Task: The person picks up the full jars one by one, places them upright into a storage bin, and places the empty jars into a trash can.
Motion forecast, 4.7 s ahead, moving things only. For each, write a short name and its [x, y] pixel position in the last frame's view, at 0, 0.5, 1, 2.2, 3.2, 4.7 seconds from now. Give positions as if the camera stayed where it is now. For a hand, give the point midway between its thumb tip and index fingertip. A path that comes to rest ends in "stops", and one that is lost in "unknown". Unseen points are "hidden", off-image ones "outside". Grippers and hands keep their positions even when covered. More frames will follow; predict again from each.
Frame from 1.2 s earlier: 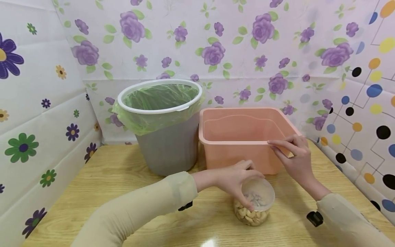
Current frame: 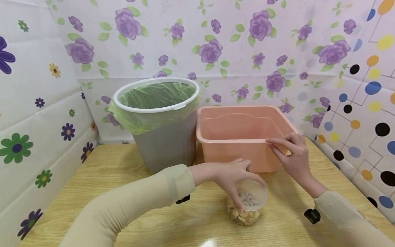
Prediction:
clear plastic jar of cashews: [247, 201] [241, 202] [236, 202] [231, 155] [234, 101] [230, 128]
left hand: [250, 197] [244, 198] [238, 198] [235, 149] [236, 95] [232, 125]

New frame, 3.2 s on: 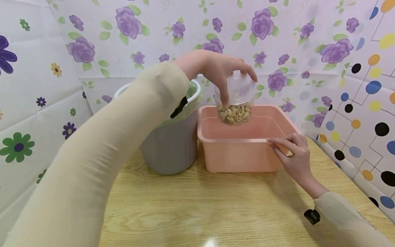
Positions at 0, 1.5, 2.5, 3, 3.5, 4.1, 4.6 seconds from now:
clear plastic jar of cashews: [235, 100] [231, 127] [231, 130] [228, 137] stops
left hand: [238, 94] [233, 125] [230, 128] [231, 123] [231, 119] [230, 122] [227, 124]

